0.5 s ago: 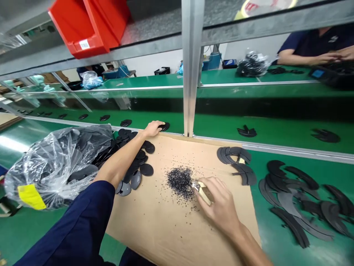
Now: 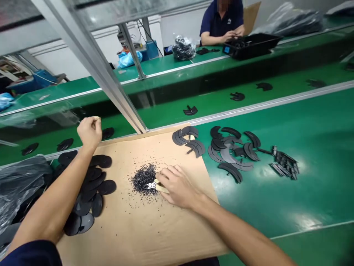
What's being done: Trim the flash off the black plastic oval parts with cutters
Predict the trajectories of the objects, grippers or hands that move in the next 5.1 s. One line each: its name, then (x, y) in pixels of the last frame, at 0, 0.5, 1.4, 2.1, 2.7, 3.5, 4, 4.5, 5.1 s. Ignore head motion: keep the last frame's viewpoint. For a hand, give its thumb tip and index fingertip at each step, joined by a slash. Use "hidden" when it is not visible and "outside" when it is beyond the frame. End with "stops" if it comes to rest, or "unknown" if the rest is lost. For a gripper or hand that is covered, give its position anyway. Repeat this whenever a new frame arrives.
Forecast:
yellow-handled cutters: (157, 186) (154, 197) (166, 168) (169, 167) (174, 172) (169, 175) (165, 172) (166, 179) (164, 186)
black curved plastic piece: (196, 148) (197, 149) (163, 169) (165, 169) (167, 174) (162, 179) (162, 177) (160, 181) (153, 186)
black oval plastic disc: hidden hidden (93, 155) (144, 172) (145, 180) (146, 178) (145, 177) (146, 182) (142, 189)
left hand: (106, 122)/(108, 125) (190, 150)/(191, 149) (94, 158)/(99, 152) (137, 170)/(140, 161) (144, 177)/(144, 166) (146, 177)/(143, 163) (147, 176)/(148, 162) (147, 182)/(153, 177) (151, 189)/(156, 178)
right hand: (159, 189)/(157, 180) (160, 194)/(155, 190) (151, 170)/(154, 167) (154, 169)/(156, 167) (159, 173)/(161, 170) (154, 177)/(158, 176) (151, 175)/(152, 169) (149, 183)/(155, 178) (153, 186)/(155, 185)

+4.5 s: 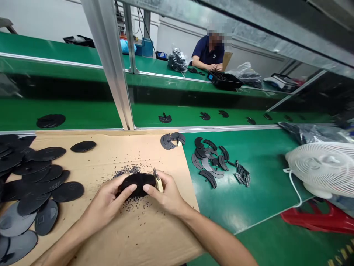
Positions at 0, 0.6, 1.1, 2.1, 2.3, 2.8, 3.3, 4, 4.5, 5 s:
yellow-handled cutters: (158, 182) (153, 190) (157, 183) (155, 184) (149, 192) (151, 189) (145, 180) (143, 185) (144, 183) (142, 192)
black curved plastic piece: (145, 184) (136, 189) (137, 181) (133, 188) (133, 192) (126, 181) (124, 182) (124, 188) (125, 187) (126, 181)
black oval plastic disc: (133, 185) (128, 192) (129, 183) (122, 190) (126, 194) (118, 183) (117, 185) (117, 191) (118, 190) (116, 184)
left hand: (134, 185)/(140, 179) (138, 192)/(144, 181) (138, 182)/(142, 173) (131, 187)/(135, 178) (136, 192)/(141, 184) (126, 183)/(129, 175) (128, 184)/(130, 174) (130, 192)/(133, 181) (132, 188)/(133, 180) (126, 180)/(124, 174)
right hand: (141, 186)/(143, 180) (142, 190)/(143, 189) (143, 182)/(142, 180) (142, 187)/(144, 183) (139, 194)/(140, 190) (141, 198)/(145, 176) (141, 183)/(136, 170) (141, 187)/(134, 179) (144, 181)/(139, 174) (137, 192)/(132, 187)

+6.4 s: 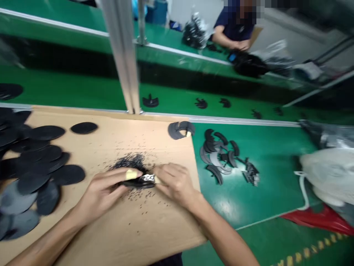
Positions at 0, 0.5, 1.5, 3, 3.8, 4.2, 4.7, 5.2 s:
yellow-handled cutters: (152, 179) (154, 178) (161, 172) (153, 187) (153, 188) (152, 190) (150, 192) (150, 192)
black curved plastic piece: (141, 183) (146, 183) hidden (138, 173) (138, 174) (138, 174) (138, 177) (138, 177)
black oval plastic disc: (133, 183) (138, 184) hidden (128, 174) (129, 175) (129, 175) (130, 178) (129, 178)
right hand: (154, 178)/(151, 170) (157, 177)/(152, 168) (160, 172)/(157, 163) (152, 187)/(147, 174) (151, 190)/(146, 175) (150, 191)/(145, 176) (148, 194)/(143, 180) (148, 194)/(143, 178)

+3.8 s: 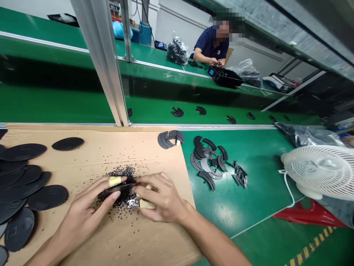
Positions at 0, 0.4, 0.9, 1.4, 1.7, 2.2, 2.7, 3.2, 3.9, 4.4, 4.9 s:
black curved plastic piece: (124, 188) (124, 189) (124, 192) (124, 192) (124, 193) (125, 194) (125, 194) (126, 194) stops
black oval plastic disc: (114, 191) (114, 191) (115, 194) (115, 195) (115, 195) (116, 195) (117, 195) (118, 195) (119, 196) (121, 195) (118, 197)
left hand: (118, 193)/(122, 181) (119, 193)/(124, 181) (121, 195)/(127, 182) (119, 196)/(126, 182) (119, 196)/(126, 181) (115, 199)/(125, 181) (115, 198)/(126, 180) (115, 198)/(126, 181) (121, 202)/(128, 183) (117, 196)/(128, 182) (119, 193)/(129, 183)

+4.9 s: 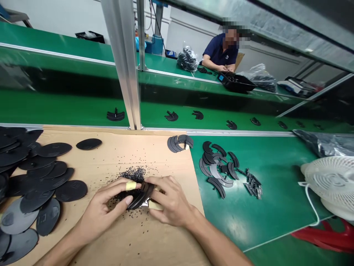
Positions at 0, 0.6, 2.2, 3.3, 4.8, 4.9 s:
yellow-handled cutters: (151, 204) (150, 205) (150, 188) (161, 182) (172, 175) (171, 176)
black curved plastic piece: (141, 196) (138, 199) (59, 106) (14, 121) stops
black oval plastic disc: (132, 197) (130, 201) (53, 105) (14, 121) stops
black curved plastic piece: (116, 116) (116, 116) (116, 116) (141, 202) (156, 182) (156, 182)
left hand: (132, 194)/(140, 184) (134, 193)/(140, 192) (78, 101)/(74, 95) (133, 192)/(139, 187) (138, 174)/(140, 163) (142, 179)/(142, 165)
right hand: (150, 204)/(143, 191) (149, 204)/(145, 195) (155, 186)/(147, 179) (144, 186)/(147, 178) (158, 173)/(161, 173) (157, 173)/(161, 173)

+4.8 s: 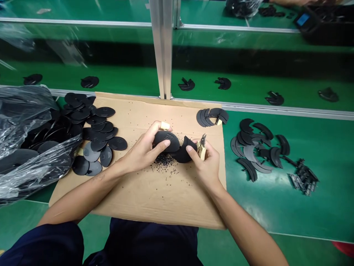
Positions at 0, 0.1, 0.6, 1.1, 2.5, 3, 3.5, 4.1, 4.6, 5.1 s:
yellow-handled cutters: (202, 149) (201, 149) (198, 149) (199, 151) (189, 163) (190, 162) (186, 166) (189, 156) (181, 157) (180, 156)
black curved plastic piece: (185, 151) (185, 151) (183, 154) (182, 153) (177, 160) (177, 159) (171, 165) (165, 152) (168, 159) (168, 159)
black oval plastic disc: (166, 141) (168, 146) (173, 149) (174, 151) (163, 159) (162, 158) (159, 162) (154, 151) (158, 156) (157, 158)
left hand: (169, 141)/(171, 131) (172, 146)/(173, 134) (172, 146)/(181, 137) (177, 147)/(179, 144) (173, 160)/(179, 148) (173, 161)/(179, 147) (166, 157)/(173, 160) (166, 153)/(169, 146) (167, 160)/(171, 153) (169, 160)/(173, 153)
right hand: (188, 144)/(190, 145) (187, 143)/(190, 145) (183, 146)/(186, 147) (183, 148)/(186, 146) (177, 159)/(175, 156) (176, 158)/(176, 157) (175, 162)/(173, 162) (181, 153)/(176, 149) (179, 154)/(173, 149) (185, 151)/(177, 148)

